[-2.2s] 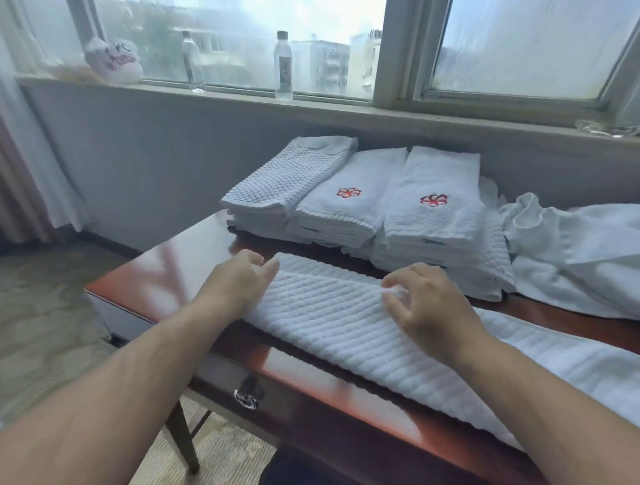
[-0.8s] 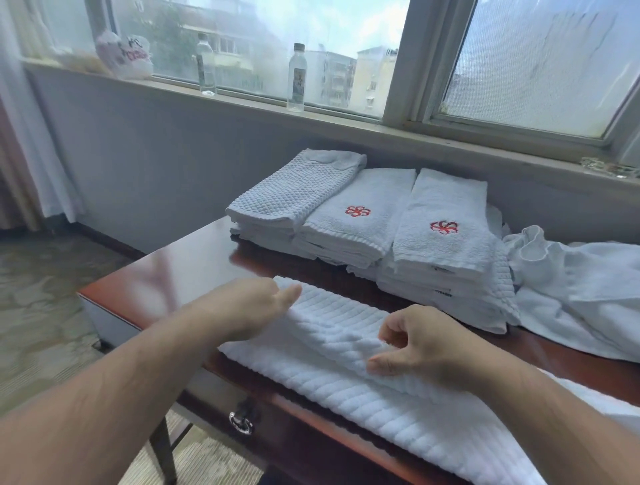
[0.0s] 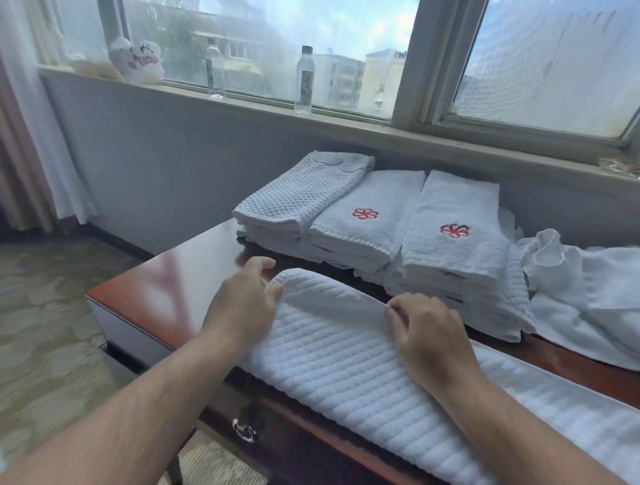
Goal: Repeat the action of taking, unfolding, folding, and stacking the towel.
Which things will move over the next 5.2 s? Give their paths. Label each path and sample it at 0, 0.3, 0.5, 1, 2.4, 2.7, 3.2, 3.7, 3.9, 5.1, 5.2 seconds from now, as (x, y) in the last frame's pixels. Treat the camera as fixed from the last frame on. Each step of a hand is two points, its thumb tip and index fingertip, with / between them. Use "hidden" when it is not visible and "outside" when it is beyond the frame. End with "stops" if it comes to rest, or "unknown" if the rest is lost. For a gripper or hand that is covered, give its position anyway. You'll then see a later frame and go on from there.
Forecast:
white quilted towel: (400, 385) (388, 392) (393, 398) (418, 412) (478, 415) (498, 428) (516, 446) (525, 456) (524, 457) outside (519, 480)
left hand: (279, 279)/(271, 259) (261, 301)/(260, 277) (300, 298)/(316, 277) (344, 329)/(327, 288) outside outside outside outside outside (564, 329)/(625, 430) (527, 341)/(541, 403)
right hand: (389, 308)/(386, 312) (365, 318)/(375, 310) (394, 327)/(392, 338) (416, 365)/(423, 324) outside outside outside outside outside outside (589, 484)/(578, 469)

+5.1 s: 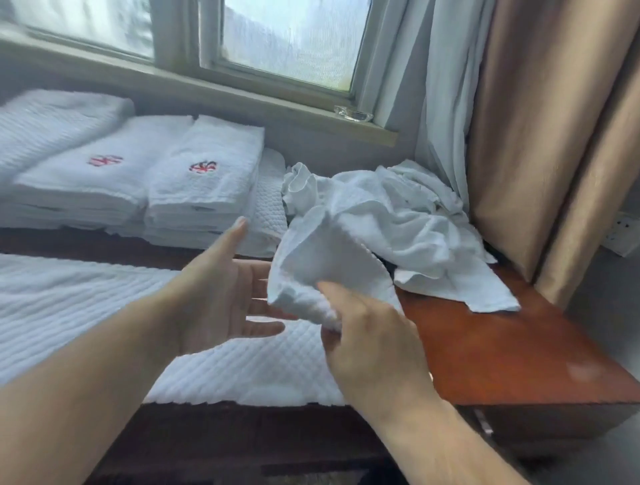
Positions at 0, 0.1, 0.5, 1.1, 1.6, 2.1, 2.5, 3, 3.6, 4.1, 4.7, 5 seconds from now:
white quilted towel: (270, 355) (223, 350) (155, 285) (60, 305) (113, 329) (115, 328) (104, 330) (132, 336) (169, 286) (138, 213) (131, 132) (131, 160)
left hand: (254, 226)/(302, 286) (228, 242)/(256, 289) (43, 261)/(60, 260) outside (75, 277)/(88, 249) (68, 279)/(77, 246) (71, 281)/(80, 248) (100, 310)/(79, 271) (110, 328)/(108, 304) (51, 193)/(58, 199) (54, 75)/(70, 100) (69, 127)/(71, 147)
right hand: (329, 320)/(316, 304) (272, 330)/(260, 323) (150, 342)/(134, 312) outside/(19, 359) (125, 305)/(144, 276) (209, 287)/(201, 255) (263, 306)/(218, 333) (122, 314)/(124, 317) (198, 260)/(194, 232) (171, 127)/(170, 131) (162, 72)/(160, 81) (169, 113)/(181, 111)

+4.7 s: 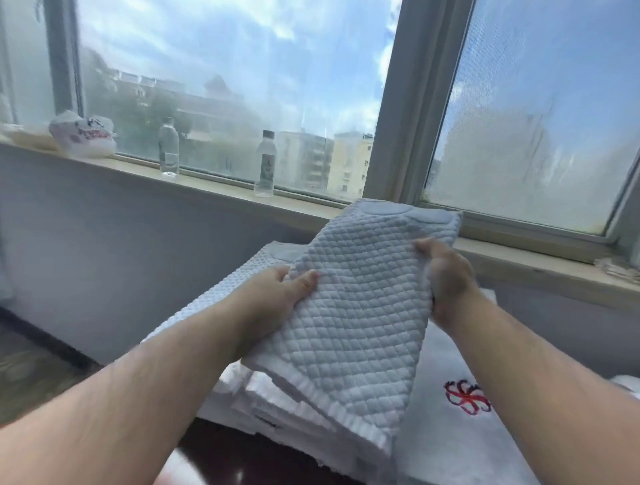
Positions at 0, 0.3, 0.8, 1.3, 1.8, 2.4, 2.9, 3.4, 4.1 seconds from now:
white quilted towel: (360, 310) (345, 330) (358, 334) (360, 328) (365, 325) (368, 349) stops
white towel with purple flower: (598, 410) (598, 410) (598, 410) (598, 410) (598, 410) (598, 410) (598, 410) outside outside
left hand: (319, 269)/(320, 286) (306, 304)/(296, 315) (353, 309)/(340, 291) (353, 317)/(334, 297) (381, 401)/(363, 355) outside outside outside outside
right hand: (411, 249)/(397, 252) (399, 285)/(403, 274) (408, 286)/(398, 299) (398, 293)/(390, 306) (427, 397)/(417, 417) outside outside outside outside

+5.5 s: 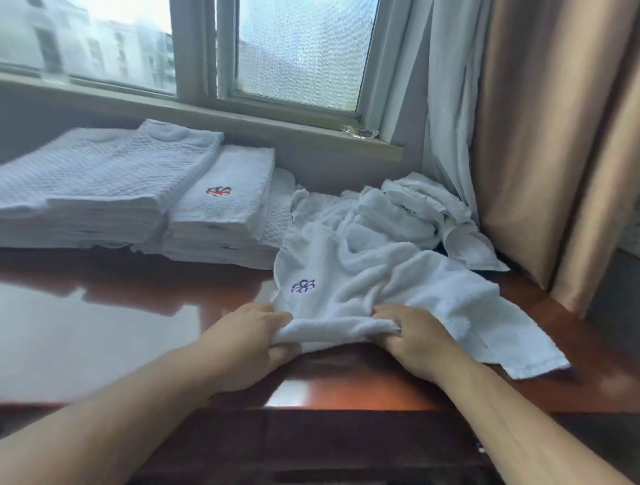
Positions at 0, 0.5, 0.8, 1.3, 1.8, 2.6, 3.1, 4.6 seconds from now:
white towel with purple flower: (395, 285) (376, 301) (320, 335) (310, 299) (261, 315) (300, 306) (296, 299) (322, 362)
left hand: (298, 347)/(281, 342) (249, 330)/(236, 329) (231, 317)/(238, 247) (248, 328)/(257, 344) (120, 290)/(139, 248) (301, 332)/(289, 325) (261, 292)/(260, 265) (312, 312)/(316, 296)
right hand: (369, 327)/(383, 341) (290, 387)/(300, 321) (279, 320)/(267, 321) (305, 245)/(291, 252) (280, 259)/(302, 244) (380, 355)/(374, 333) (411, 284)/(419, 267) (420, 310)/(429, 317)

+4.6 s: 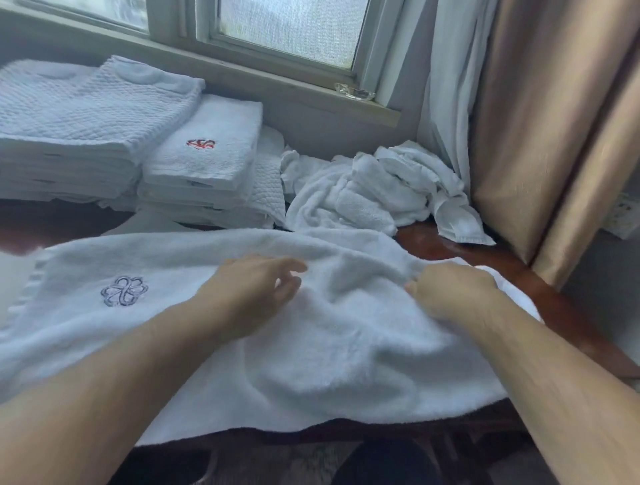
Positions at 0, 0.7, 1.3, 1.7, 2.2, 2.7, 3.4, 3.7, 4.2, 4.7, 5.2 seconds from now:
white towel with purple flower: (310, 330) (323, 330) (270, 328) (269, 329) (268, 320) (329, 323) (338, 321) (332, 321) (332, 319) (338, 341) (337, 354)
left hand: (306, 278)/(309, 262) (314, 257)/(312, 261) (171, 224)/(152, 224) (192, 234)/(176, 229) (208, 245)/(180, 224) (362, 251)/(354, 251) (343, 239)/(347, 233) (321, 239)/(326, 233) (323, 236)/(326, 238) (358, 240)/(356, 233) (380, 282)/(379, 271)
right hand: (412, 279)/(420, 287) (391, 238)/(391, 241) (283, 254)/(289, 252) (268, 263)/(272, 240) (270, 264)/(271, 244) (394, 261)/(420, 255) (412, 220)/(420, 245) (422, 242)/(421, 246) (425, 239)/(421, 245) (475, 261)/(467, 248) (474, 261)/(467, 265)

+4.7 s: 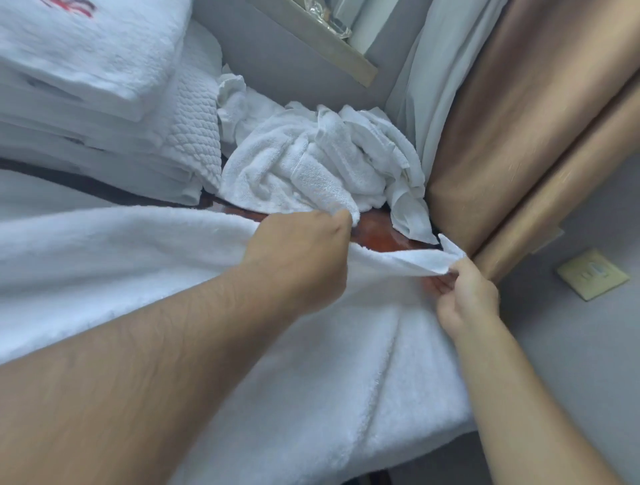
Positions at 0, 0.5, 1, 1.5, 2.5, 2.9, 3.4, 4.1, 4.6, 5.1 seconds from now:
white towel with purple flower: (280, 360) (276, 375) (274, 350) (274, 381) (297, 408) (248, 400) (234, 390) (188, 327) (194, 343) (181, 358)
left hand: (333, 238)/(332, 228) (353, 299)/(349, 279) (323, 272)/(315, 264) (348, 299)/(340, 292) (394, 330)/(335, 336) (170, 293)/(185, 263) outside unknown
right hand: (440, 272)/(432, 254) (437, 270)/(428, 273) (422, 233)/(412, 242) (438, 259)/(433, 257) (448, 267)/(446, 283) (326, 302)/(321, 295) outside outside outside outside

